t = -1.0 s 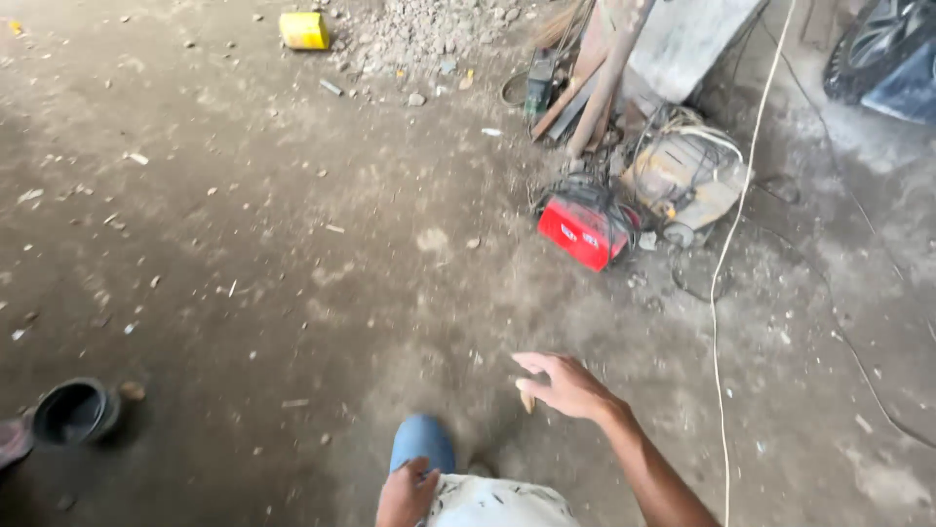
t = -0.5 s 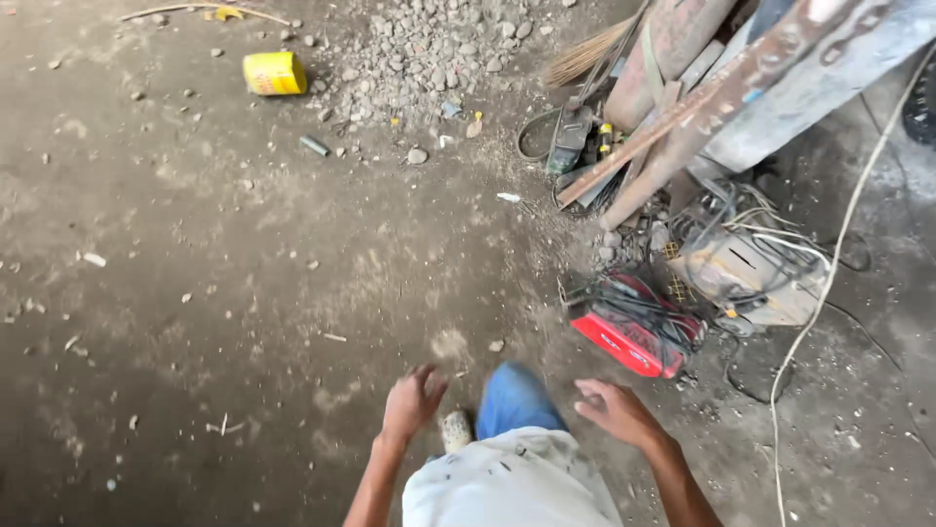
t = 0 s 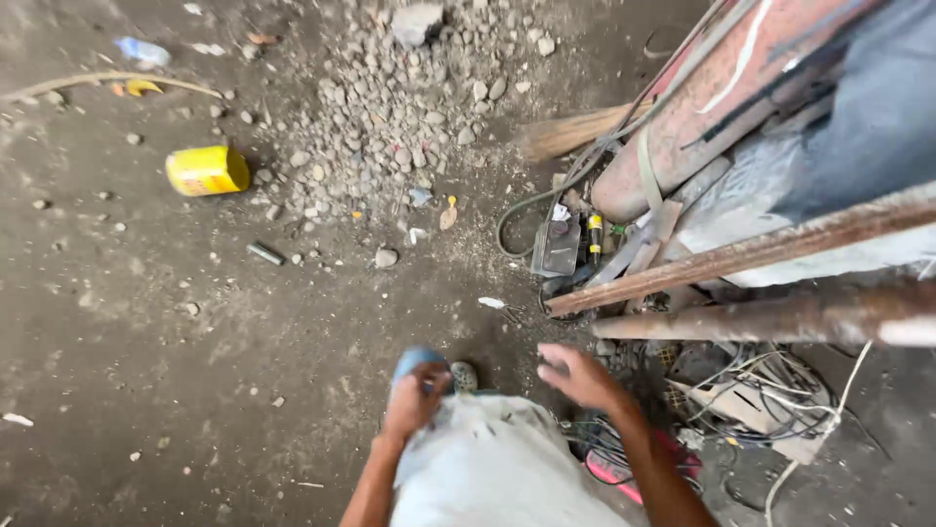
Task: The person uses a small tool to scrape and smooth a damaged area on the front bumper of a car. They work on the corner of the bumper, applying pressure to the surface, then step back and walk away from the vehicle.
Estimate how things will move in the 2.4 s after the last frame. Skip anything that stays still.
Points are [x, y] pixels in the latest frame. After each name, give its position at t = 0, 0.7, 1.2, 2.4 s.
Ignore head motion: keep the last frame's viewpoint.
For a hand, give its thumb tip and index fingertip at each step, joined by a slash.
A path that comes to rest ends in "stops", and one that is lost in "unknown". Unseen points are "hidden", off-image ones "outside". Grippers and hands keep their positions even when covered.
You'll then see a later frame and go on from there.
left hand: [443, 384]/[440, 371] [488, 2]/[481, 6] outside outside
right hand: [543, 373]/[542, 348] [593, 136]/[598, 138] outside outside

